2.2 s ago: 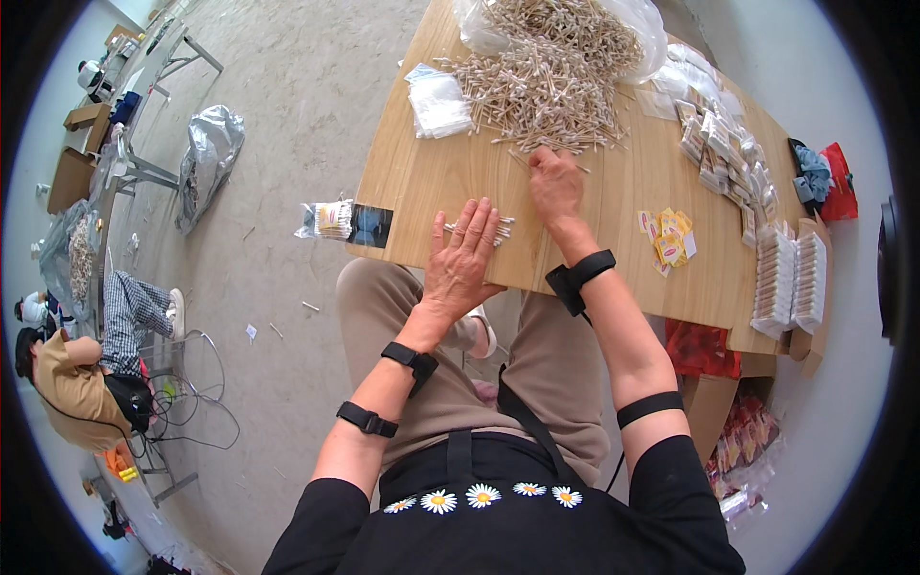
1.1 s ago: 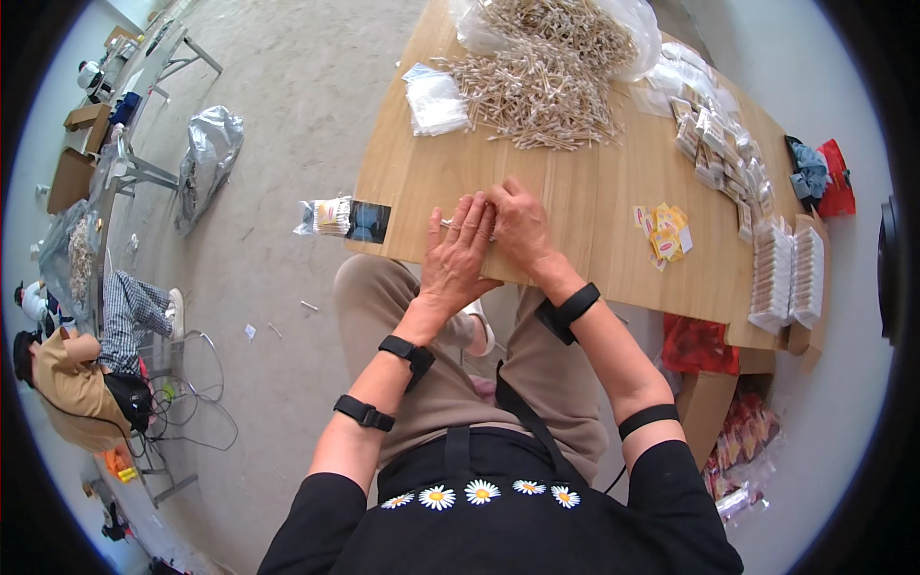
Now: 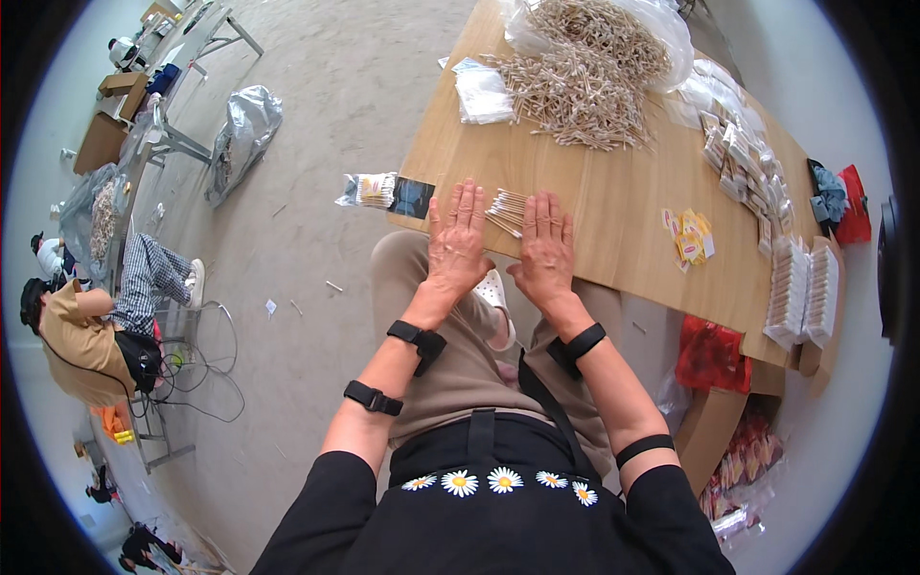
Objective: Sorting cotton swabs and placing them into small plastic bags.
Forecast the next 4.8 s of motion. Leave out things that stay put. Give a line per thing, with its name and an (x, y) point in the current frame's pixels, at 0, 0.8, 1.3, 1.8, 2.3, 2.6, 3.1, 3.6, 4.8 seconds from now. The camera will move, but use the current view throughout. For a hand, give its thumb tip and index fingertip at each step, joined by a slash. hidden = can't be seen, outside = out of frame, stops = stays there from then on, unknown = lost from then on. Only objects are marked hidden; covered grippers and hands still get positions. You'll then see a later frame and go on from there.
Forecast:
small bunch of cotton swabs: (507, 211) (513, 229) (502, 219) (492, 217) (497, 217) (499, 216) (503, 216) (483, 213) hidden
left hand: (490, 261)/(479, 190) (500, 253)/(509, 202) (485, 255)/(487, 194) (482, 265)/(474, 191) unknown
right hand: (514, 265)/(533, 199) (509, 255)/(526, 198) (515, 253)/(521, 204) (500, 249)/(511, 198) unknown

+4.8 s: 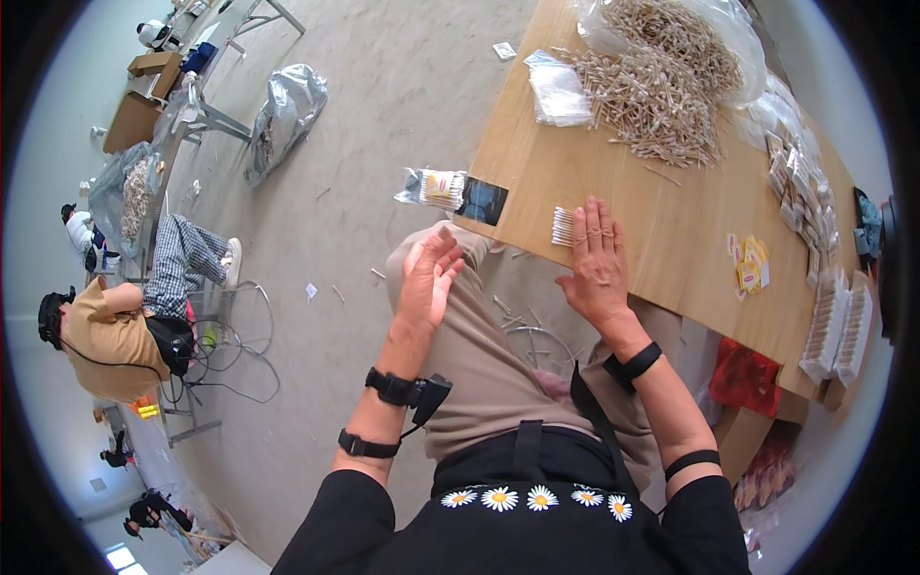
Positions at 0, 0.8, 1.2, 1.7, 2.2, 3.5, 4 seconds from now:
small bunch of cotton swabs: hidden (549, 227) (479, 201) (465, 195) (484, 196) stops
left hand: (442, 234)/(445, 233) (438, 176)/(453, 180) (440, 174)/(455, 178) (438, 174)/(444, 175) stops

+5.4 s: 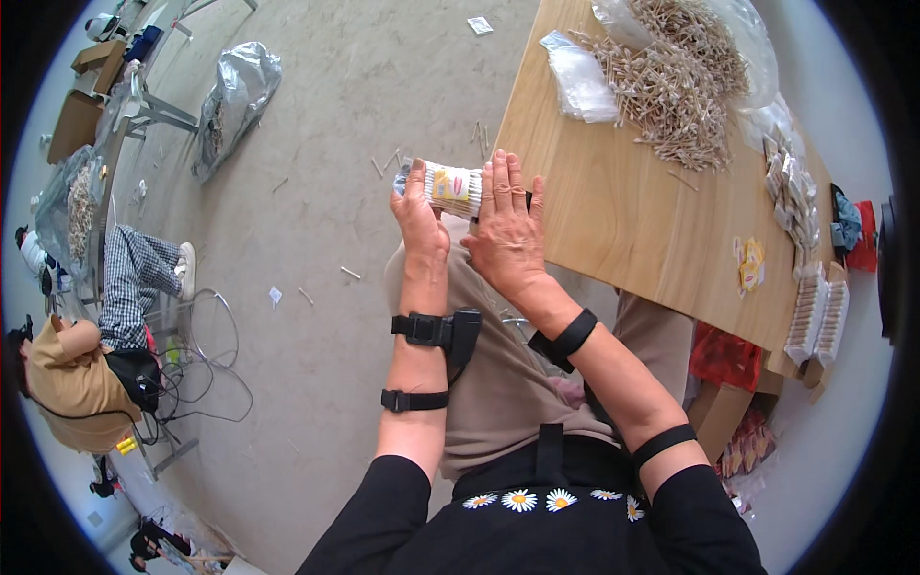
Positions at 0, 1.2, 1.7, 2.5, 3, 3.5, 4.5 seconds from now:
right hand: (467, 238)/(492, 165) (500, 222)/(507, 222) (484, 233)/(513, 192) (466, 259)/(494, 176) (465, 240)/(494, 166) (470, 221)/(487, 167) (468, 229)/(475, 173)

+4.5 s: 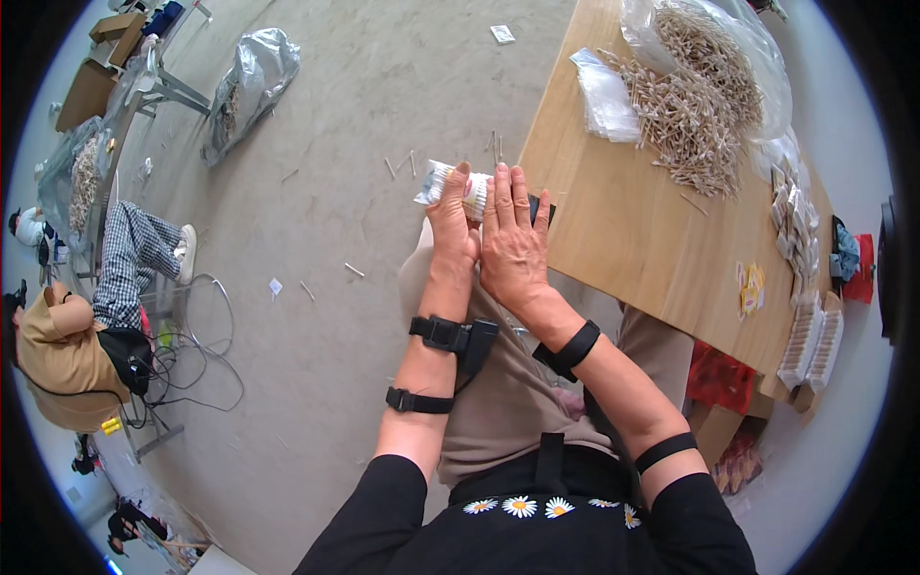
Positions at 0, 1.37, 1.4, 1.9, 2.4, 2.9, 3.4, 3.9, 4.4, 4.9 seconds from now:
small clear swab bag with yellow label: (454, 190) (452, 189) (451, 189) (451, 189) (451, 189) (445, 189) (374, 211) (454, 255) (578, 328) (628, 327)
left hand: (461, 167)/(456, 171) (439, 166)/(444, 174) (439, 166)/(444, 174) (439, 167)/(444, 173) (428, 160)/(442, 173) (448, 164)/(447, 170) (356, 189)/(363, 192) (436, 216)/(450, 227) (559, 281)/(560, 283) (631, 289)/(615, 289)
right hand: (484, 237)/(497, 181) (483, 254)/(484, 201) (482, 252)/(484, 199) (479, 246)/(482, 192) (475, 243)/(486, 184) (474, 228)/(478, 179) (431, 239)/(399, 189) (501, 261)/(507, 257) (638, 344)/(646, 349) (648, 363)/(642, 362)

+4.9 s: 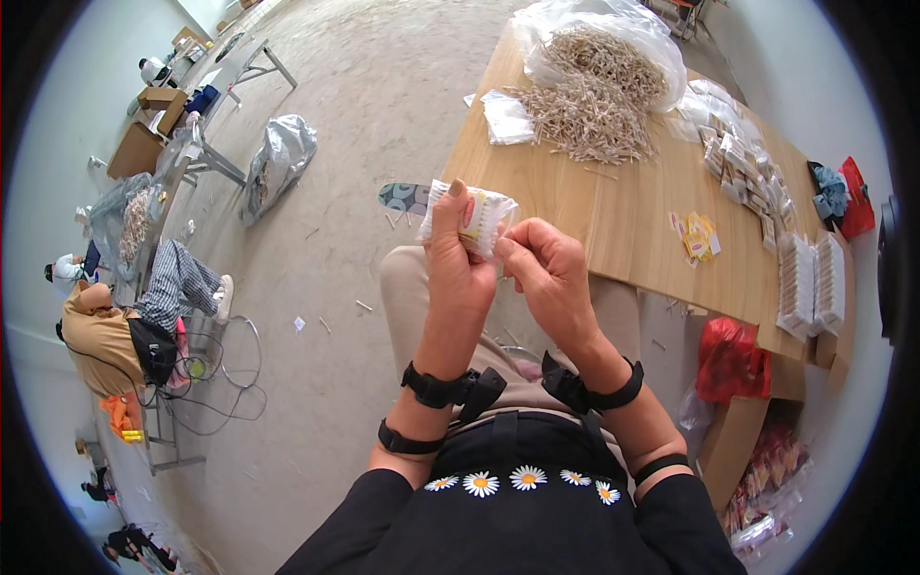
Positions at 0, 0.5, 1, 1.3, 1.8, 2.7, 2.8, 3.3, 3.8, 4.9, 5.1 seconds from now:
small clear swab bag with yellow label: (469, 218) (470, 212) (493, 218) (503, 211) (526, 235) (547, 241) (547, 246) (545, 249) (540, 252) (535, 261) (535, 261)
left hand: (450, 186)/(454, 198) (442, 183)/(454, 190) (477, 196)/(481, 193) (499, 204)/(500, 188) (522, 223)/(523, 199) (526, 221)/(522, 214) (525, 230)/(522, 214) (518, 234)/(517, 216) (525, 238)/(523, 216) (524, 249)/(529, 230) (529, 249)/(535, 223)
right hand: (501, 247)/(505, 254) (523, 234)/(529, 241) (522, 232)/(533, 232) (545, 212)/(556, 211) (557, 228)/(562, 225) (526, 269)/(525, 245) (531, 272)/(530, 247) (531, 274)/(531, 247) (532, 276)/(540, 262) (531, 287)/(542, 276) (532, 287)/(544, 275)

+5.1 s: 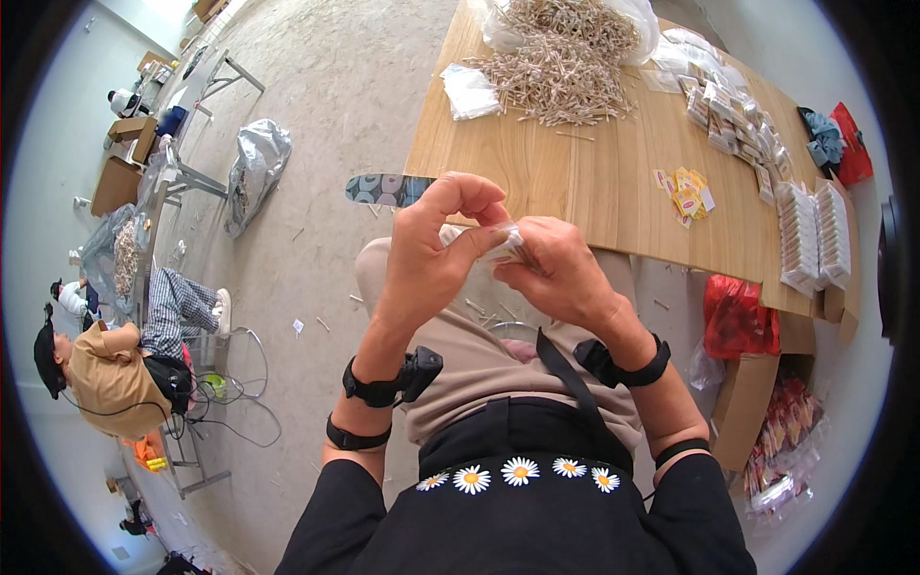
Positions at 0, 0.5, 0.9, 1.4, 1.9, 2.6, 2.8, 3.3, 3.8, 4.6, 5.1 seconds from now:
small clear swab bag with yellow label: (503, 244) (502, 245) (503, 243) (509, 242) (510, 230) (512, 286) (524, 284) (518, 247) (514, 261) (535, 243) (567, 243)
left hand: (494, 232)/(496, 204) (490, 230)/(489, 200) (482, 236)/(485, 205) (474, 237)/(473, 210) (477, 228)/(468, 208) (508, 249)/(523, 192) (503, 245)/(502, 195) (499, 231)/(495, 194) (512, 238)/(508, 196) (539, 264)/(545, 246) (559, 258)/(560, 240)
right hand: (506, 271)/(517, 257) (505, 273)/(519, 258) (507, 271)/(517, 256) (514, 268)/(516, 252) (516, 247)/(528, 223) (514, 291)/(496, 278) (520, 273)/(502, 256) (531, 243)/(545, 244) (535, 239)/(544, 241) (546, 223)/(560, 250) (581, 213)/(591, 241)

